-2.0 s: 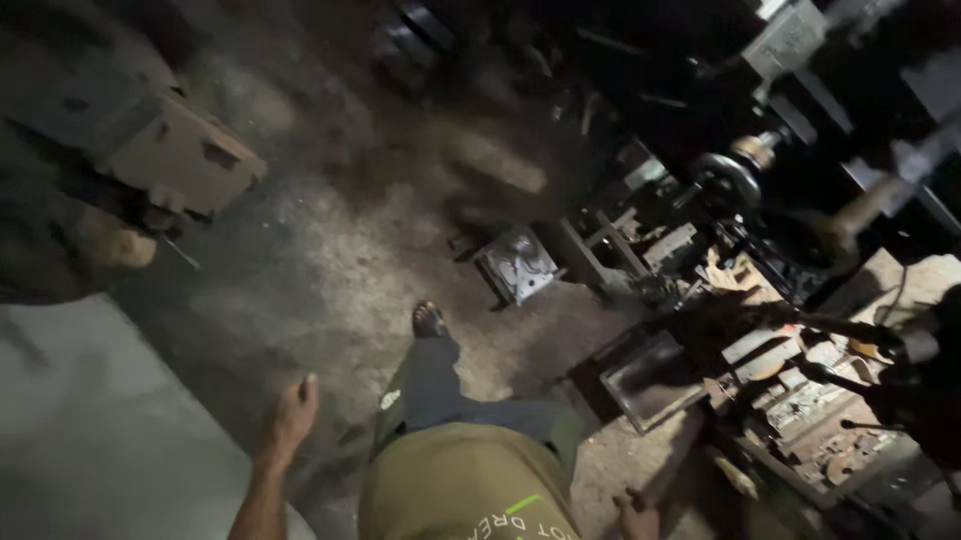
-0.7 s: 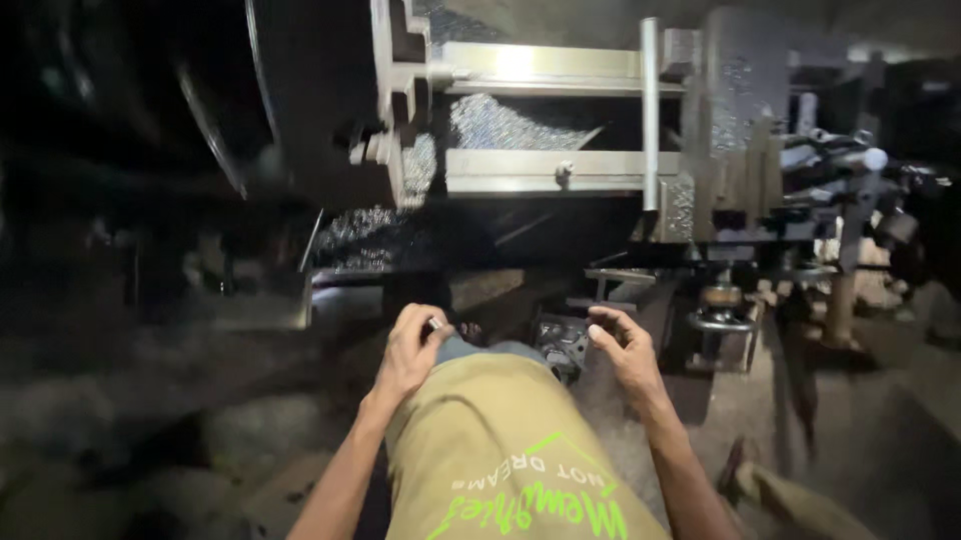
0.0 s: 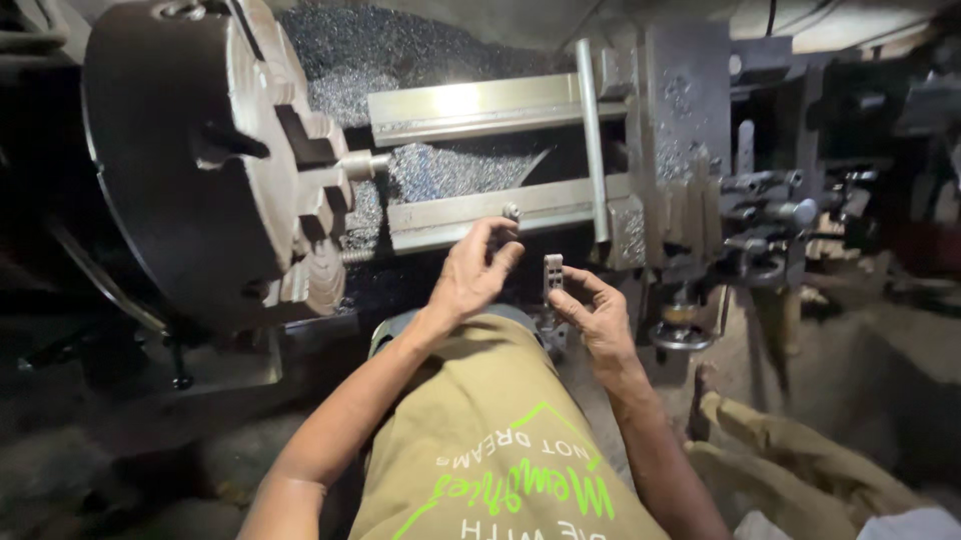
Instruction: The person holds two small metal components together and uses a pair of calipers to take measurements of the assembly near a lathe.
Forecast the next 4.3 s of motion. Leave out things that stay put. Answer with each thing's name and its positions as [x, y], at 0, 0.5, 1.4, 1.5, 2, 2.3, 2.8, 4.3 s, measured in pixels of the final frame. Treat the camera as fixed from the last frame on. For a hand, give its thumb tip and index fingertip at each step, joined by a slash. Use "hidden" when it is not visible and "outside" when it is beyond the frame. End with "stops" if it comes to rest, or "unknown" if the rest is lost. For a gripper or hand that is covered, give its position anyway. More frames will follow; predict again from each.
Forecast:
thread pitch gauge: [553, 276] [568, 244] [541, 220] [531, 221] [507, 221] [511, 217] [491, 203] [510, 229]
small threaded metal fitting: [510, 213] [505, 222] [484, 221] [481, 221] [467, 220] [459, 226] [441, 215] [467, 236]
left hand: [522, 254]/[515, 231] [502, 215]/[501, 206] [517, 229]/[520, 215] [507, 231]/[510, 207] [501, 235]/[491, 214] [499, 237]/[484, 222] [480, 216]/[468, 200] [500, 229]/[501, 214]
right hand: [553, 298]/[553, 275] [576, 252]/[564, 231] [539, 239]/[548, 210] [535, 243]/[542, 214] [512, 235]/[510, 206] [515, 227]/[522, 200] [505, 225]/[510, 210] [513, 246]/[505, 233]

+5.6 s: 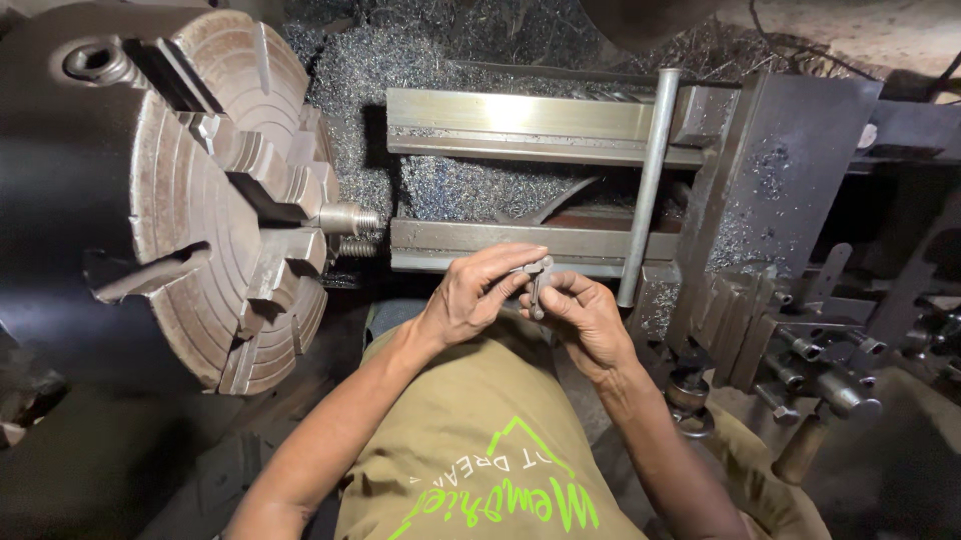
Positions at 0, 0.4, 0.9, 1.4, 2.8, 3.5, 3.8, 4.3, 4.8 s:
thread pitch gauge: [538, 285] [535, 283] [521, 267] [527, 273] [534, 268] [531, 270] [531, 270] [532, 268] [554, 260]
small threaded metal fitting: hidden hidden [481, 261] [476, 288] [483, 286] [479, 283] [477, 282] [475, 280] [481, 269]
left hand: [521, 280]/[539, 250] [517, 270]/[533, 252] [516, 249]/[515, 265] [480, 238]/[510, 266] [496, 250]/[518, 260] [499, 260]/[511, 269] [503, 263]/[510, 271] [509, 286]/[513, 265] [492, 285]/[485, 253]
right hand: [548, 294]/[543, 287] [542, 297]/[541, 288] [516, 305]/[534, 246] [525, 301]/[530, 239] [535, 298]/[533, 241] [538, 298]/[529, 247] [536, 296]/[529, 247] [539, 279]/[531, 250] [555, 269]/[553, 252]

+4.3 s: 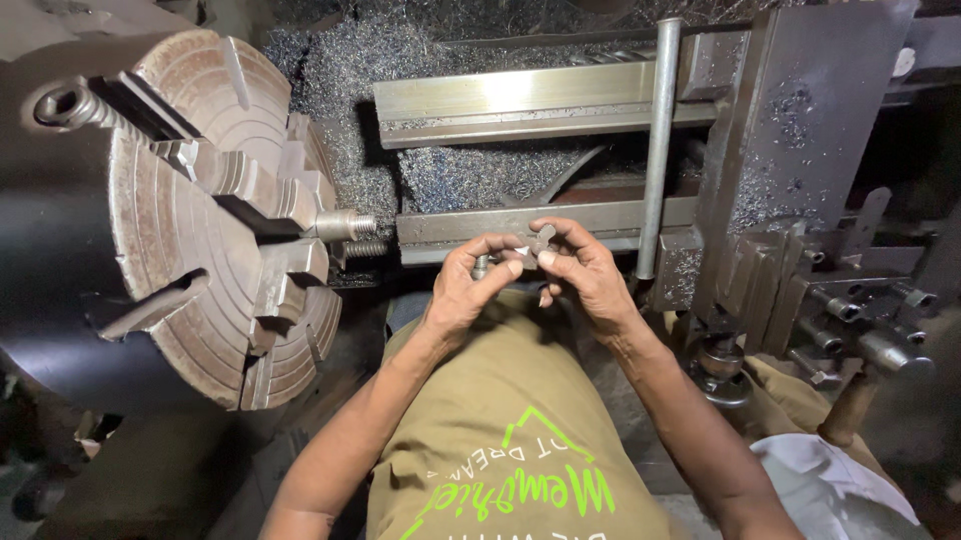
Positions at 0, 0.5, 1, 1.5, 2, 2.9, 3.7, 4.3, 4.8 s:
thread pitch gauge: [538, 247] [561, 236] [557, 235] [544, 239] [540, 237] stops
small threaded metal fitting: [480, 266] [486, 253] [492, 252] stops
left hand: [515, 269]/[518, 246] [499, 268]/[490, 236] stops
right hand: [545, 258]/[535, 229] [562, 246]/[559, 229] [561, 244]/[550, 229] [546, 251]/[535, 243] [541, 246]/[531, 237] [536, 250]/[530, 238] stops

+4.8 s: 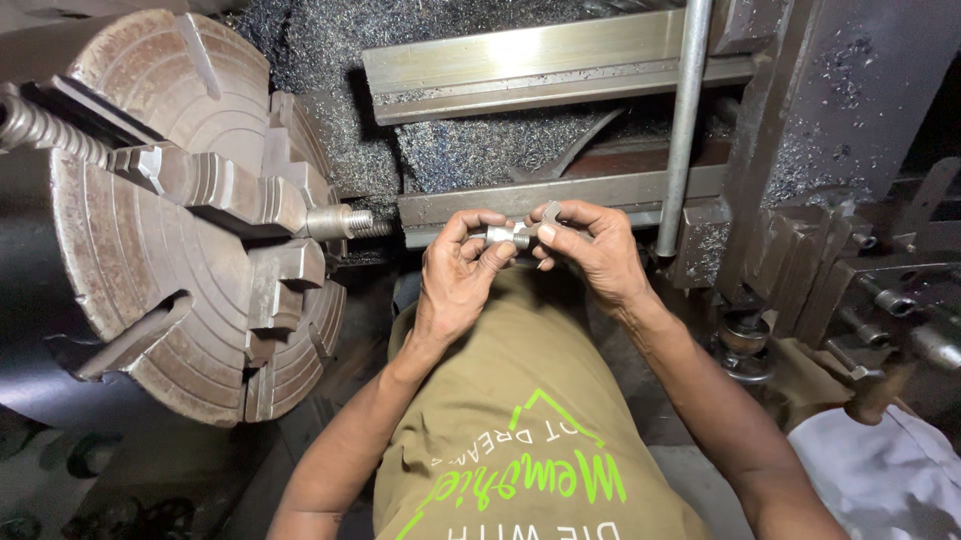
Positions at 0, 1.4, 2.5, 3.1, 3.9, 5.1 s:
thread pitch gauge: [548, 219] [551, 219] [530, 226] [529, 233] [524, 231] [558, 223]
small threaded metal fitting: [506, 237] [477, 234] [473, 245] [467, 246] [471, 244] [488, 227]
left hand: [511, 247]/[502, 220] [492, 232]/[502, 221] [510, 234]/[502, 240] [497, 217]/[508, 230] [509, 232]/[512, 229] [492, 238]/[480, 205]

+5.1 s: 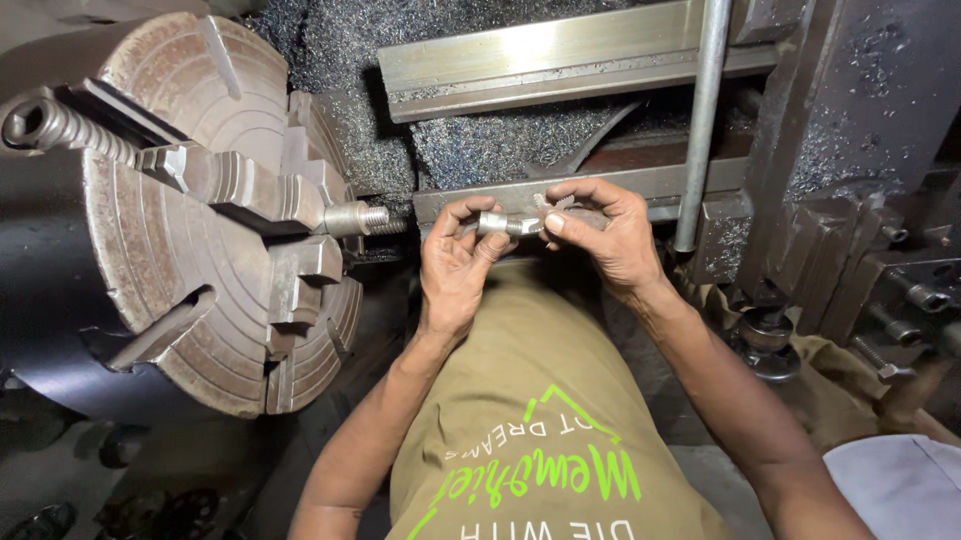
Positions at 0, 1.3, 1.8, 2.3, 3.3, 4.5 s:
thread pitch gauge: [571, 219] [569, 225] [565, 227] [557, 225] [559, 224] [550, 231]
small threaded metal fitting: [500, 224] [506, 227] [490, 242] [488, 251] [503, 233] [479, 244]
left hand: [505, 235]/[492, 202] [513, 239]/[503, 204] [497, 222]/[512, 205] [529, 245]/[526, 244] [506, 244]/[497, 205] [509, 229]/[514, 229]
right hand: [554, 219]/[551, 197] [549, 231]/[544, 215] [547, 239]/[545, 217] [548, 231]/[542, 202] [543, 230]/[541, 200] [536, 244]/[533, 211]

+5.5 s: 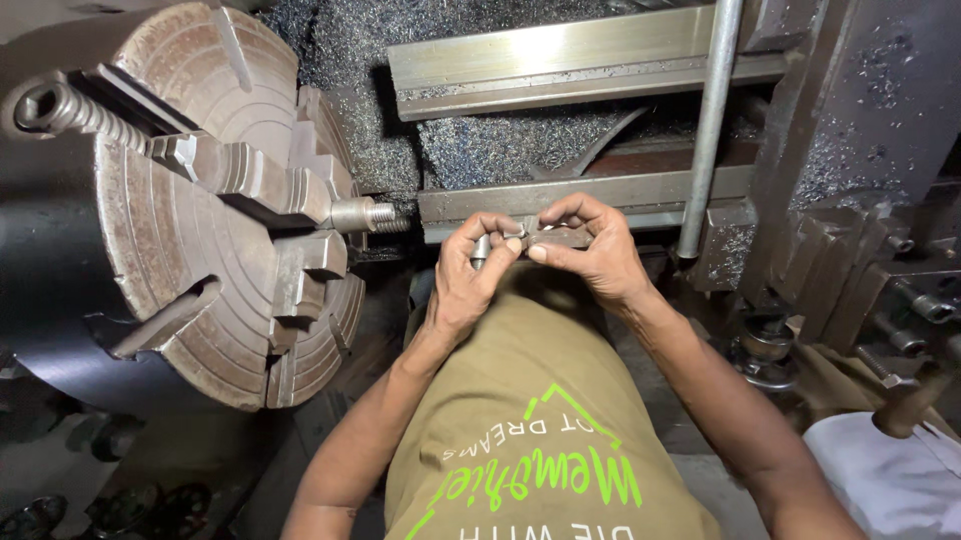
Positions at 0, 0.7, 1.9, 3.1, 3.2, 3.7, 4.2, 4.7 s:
thread pitch gauge: [553, 237] [548, 231] [553, 220] [579, 218] [582, 219] [571, 227] stops
small threaded metal fitting: [480, 251] [475, 243] [475, 247] [483, 231] [490, 235] [496, 245] stops
left hand: [517, 242]/[518, 236] [509, 223]/[511, 237] [512, 228]/[513, 246] [500, 244]/[487, 206] [504, 248]/[492, 212] [510, 261]/[492, 223] stops
right hand: [536, 255]/[548, 220] [528, 245]/[539, 226] [539, 239]/[553, 193] [559, 229]/[553, 210] [561, 230]/[557, 209] [549, 244]/[547, 222] [545, 248]/[543, 227] [546, 248]/[541, 228]

